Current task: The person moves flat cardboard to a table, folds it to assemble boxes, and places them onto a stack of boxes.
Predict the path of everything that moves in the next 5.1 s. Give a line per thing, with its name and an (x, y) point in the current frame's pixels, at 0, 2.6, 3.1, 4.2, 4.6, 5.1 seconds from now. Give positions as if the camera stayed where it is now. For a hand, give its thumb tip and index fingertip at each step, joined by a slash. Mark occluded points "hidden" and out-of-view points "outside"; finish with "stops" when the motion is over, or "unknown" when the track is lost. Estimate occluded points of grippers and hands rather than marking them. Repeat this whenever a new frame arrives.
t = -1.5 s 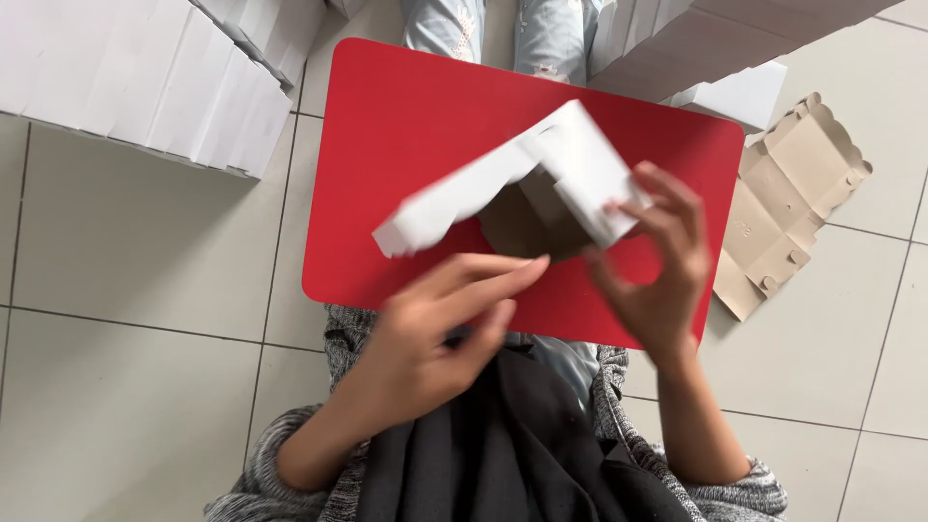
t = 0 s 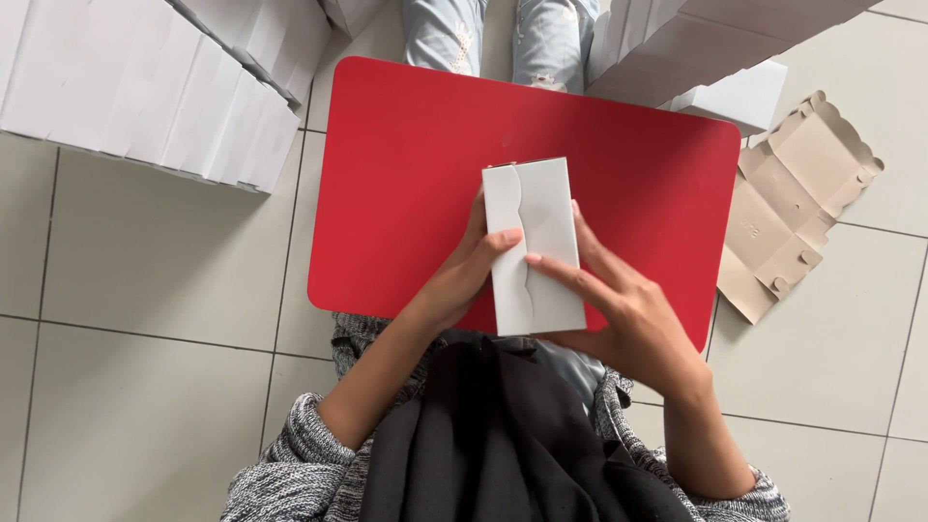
white scalloped cardboard box: (532, 246) outside hidden hidden hidden hidden
brown and white cardboard box blank: (792, 206) (792, 206) (792, 206) (832, 212) (867, 204) outside
left hand: (517, 226)/(512, 175) outside (709, 252)/(713, 248) (737, 217)/(741, 220) (826, 171)/(854, 184) (756, 293)/(793, 301)
right hand: (540, 328)/(532, 259) outside (684, 286)/(705, 249) (812, 269)/(811, 274) (902, 285)/(897, 268) outside

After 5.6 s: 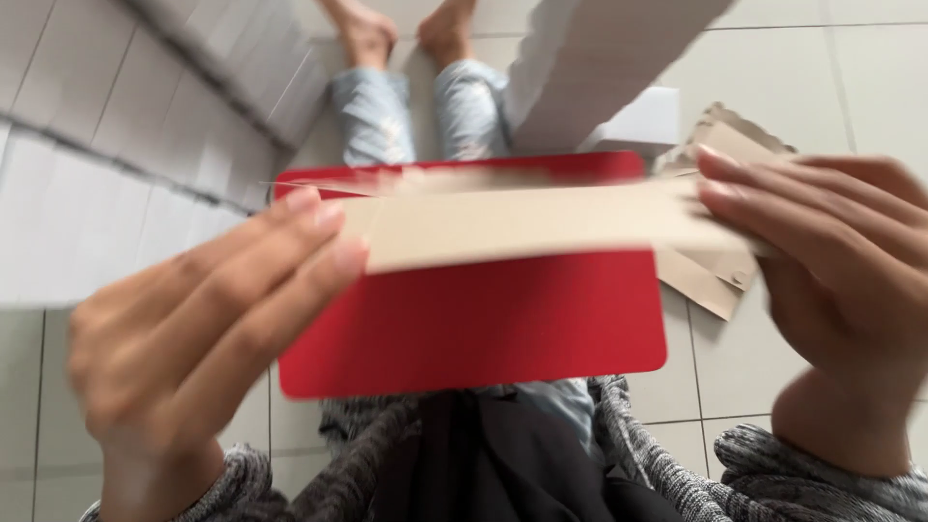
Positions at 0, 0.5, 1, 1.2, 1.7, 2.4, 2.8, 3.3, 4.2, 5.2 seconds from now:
brown and white cardboard box blank: (508, 218) (349, 227) (417, 179) (428, 181) (395, 204) (432, 173) (424, 172) (434, 178) (544, 182) hidden
left hand: (344, 243)/(351, 245) (372, 327)/(378, 320) (467, 309)/(473, 265) (447, 337)/(448, 270) (410, 289)/(402, 264) (451, 202)/(434, 160) (453, 200)/(450, 161) (476, 203)/(467, 160) (454, 191)/(422, 187) (506, 275)/(508, 268)
right hand: (753, 207)/(699, 198) (563, 320)/(549, 313) (518, 293)/(503, 256) (520, 335)/(514, 266) (561, 277)/(566, 263) (505, 196)/(516, 137) (470, 188)/(481, 159) (490, 199)/(492, 165) (591, 204)/(597, 199) (528, 269)/(539, 283)

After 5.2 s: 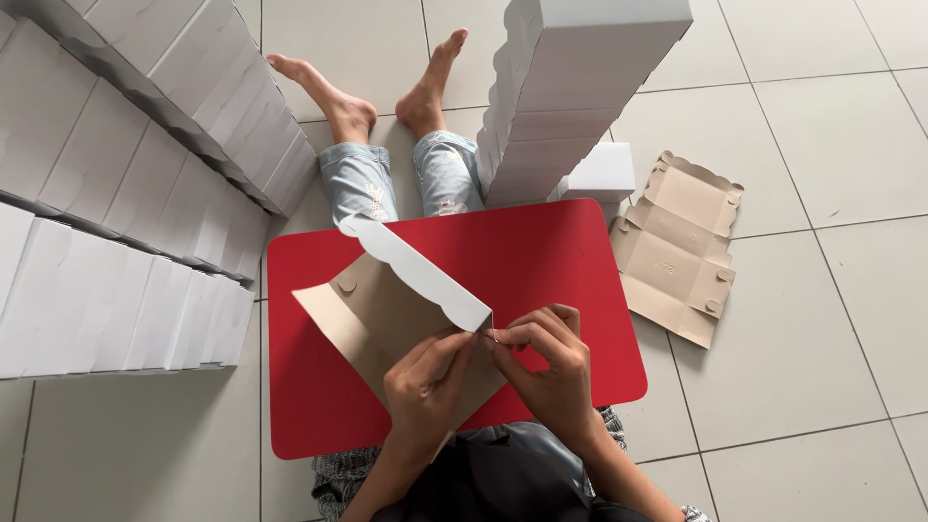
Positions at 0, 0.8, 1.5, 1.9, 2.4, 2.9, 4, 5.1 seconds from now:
brown and white cardboard box blank: (406, 316) (407, 316) (444, 350) (439, 352) (440, 339) (440, 340) (434, 273) (425, 279)
left hand: (470, 343)/(471, 337) (475, 345)/(475, 345) (351, 436)/(427, 330) (460, 392)/(455, 350) (461, 380)/(455, 353) (482, 399)/(469, 359) (408, 394)/(416, 334) (447, 338)/(463, 325)
right hand: (487, 335)/(498, 346) (472, 344)/(490, 346) (535, 295)/(529, 294) (483, 348)/(487, 344) (477, 345)/(484, 348) (474, 361)/(485, 361) (461, 360)/(468, 331) (557, 246)/(548, 222)

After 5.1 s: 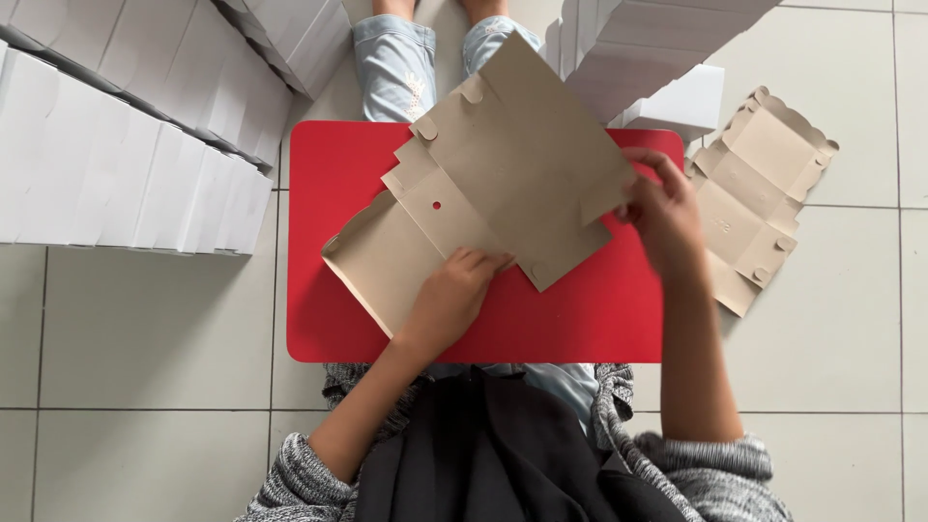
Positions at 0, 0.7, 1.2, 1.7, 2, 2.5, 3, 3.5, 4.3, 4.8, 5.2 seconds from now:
brown and white cardboard box blank: (471, 203) (420, 245) (416, 238) (439, 230) (439, 230) (442, 233) (440, 234) (425, 247) (420, 252) (429, 249) (427, 248)
left hand: (487, 274)/(507, 263) (494, 295)/(485, 302) (471, 283)/(470, 288) (496, 306)/(497, 307) (488, 307)/(499, 293) (489, 306)/(497, 300) (489, 303)/(494, 304) (494, 300)/(498, 289) (490, 306)/(494, 294) (486, 296)/(488, 296) (494, 300)/(494, 292)
right hand: (634, 189)/(628, 157) (489, 307)/(505, 287) (525, 303)/(531, 304) (511, 304)/(527, 328) (516, 305)/(529, 328) (511, 303)/(527, 325) (514, 305)/(522, 317) (523, 302)/(527, 310) stops

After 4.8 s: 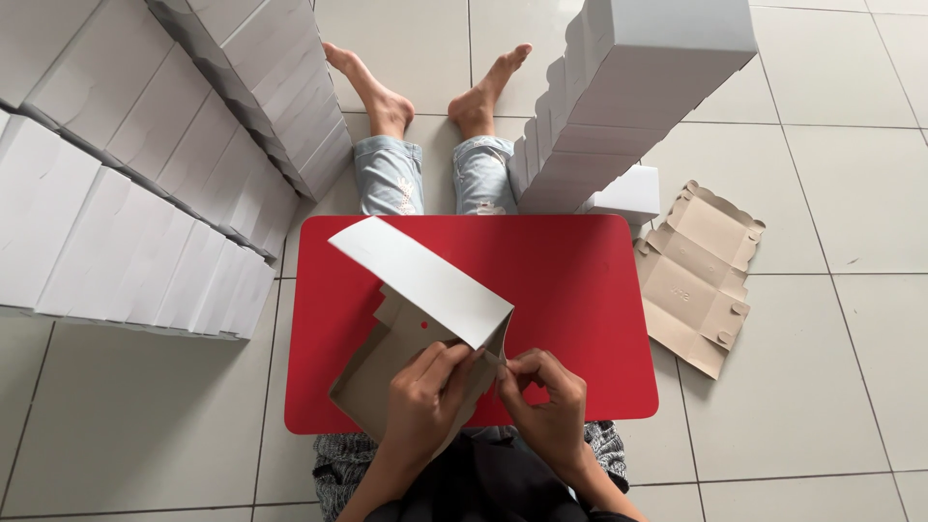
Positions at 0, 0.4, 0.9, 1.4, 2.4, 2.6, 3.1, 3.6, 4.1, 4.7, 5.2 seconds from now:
brown and white cardboard box blank: (420, 319) (419, 318) (430, 306) (435, 307) (433, 309) (461, 303) (460, 297) (447, 295) (428, 303) (447, 301) (405, 294)
left hand: (471, 358)/(472, 358) (477, 360)/(477, 353) (476, 360)/(476, 361) (484, 360)/(479, 358) (494, 355)/(488, 336) (494, 378)/(508, 339) (508, 375)/(511, 341) (487, 346)/(496, 335) (486, 352)/(490, 346) (473, 358)/(492, 354) (454, 352)/(479, 330)
right hand: (502, 366)/(506, 378) (505, 365)/(507, 372) (502, 364)/(508, 372) (505, 361)/(511, 371) (504, 354)/(511, 358) (498, 353)/(511, 354) (519, 344)/(534, 342) (506, 351)/(513, 349) (506, 354)/(506, 356) (483, 372)/(506, 372) (545, 335)/(542, 334)

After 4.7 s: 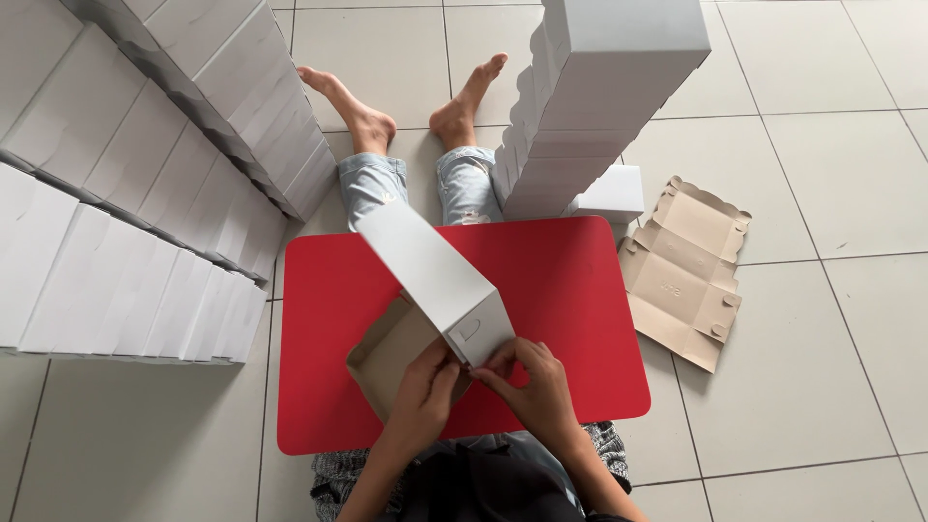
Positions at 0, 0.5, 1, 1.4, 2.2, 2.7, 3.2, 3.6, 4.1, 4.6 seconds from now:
brown and white cardboard box blank: (431, 307) (391, 303) (462, 348) (462, 351) (469, 343) (464, 346) (458, 349) (457, 356) (459, 363) (453, 367)
left hand: (459, 362)/(478, 357) (443, 358)/(466, 334) (516, 442)/(520, 348) (534, 402)/(506, 415) (431, 296)/(480, 308) (469, 328)/(471, 325) (474, 340)/(467, 314) (477, 347)/(473, 320) (477, 350)/(474, 329) (464, 350)/(480, 340)
right hand: (471, 375)/(494, 374) (528, 334)/(526, 334) (547, 383)/(535, 319) (543, 355)/(533, 327) (522, 344)/(522, 311) (533, 337)/(516, 301) (464, 404)/(485, 312) (481, 365)/(492, 332) (482, 341)/(493, 349) (479, 339)/(493, 352)

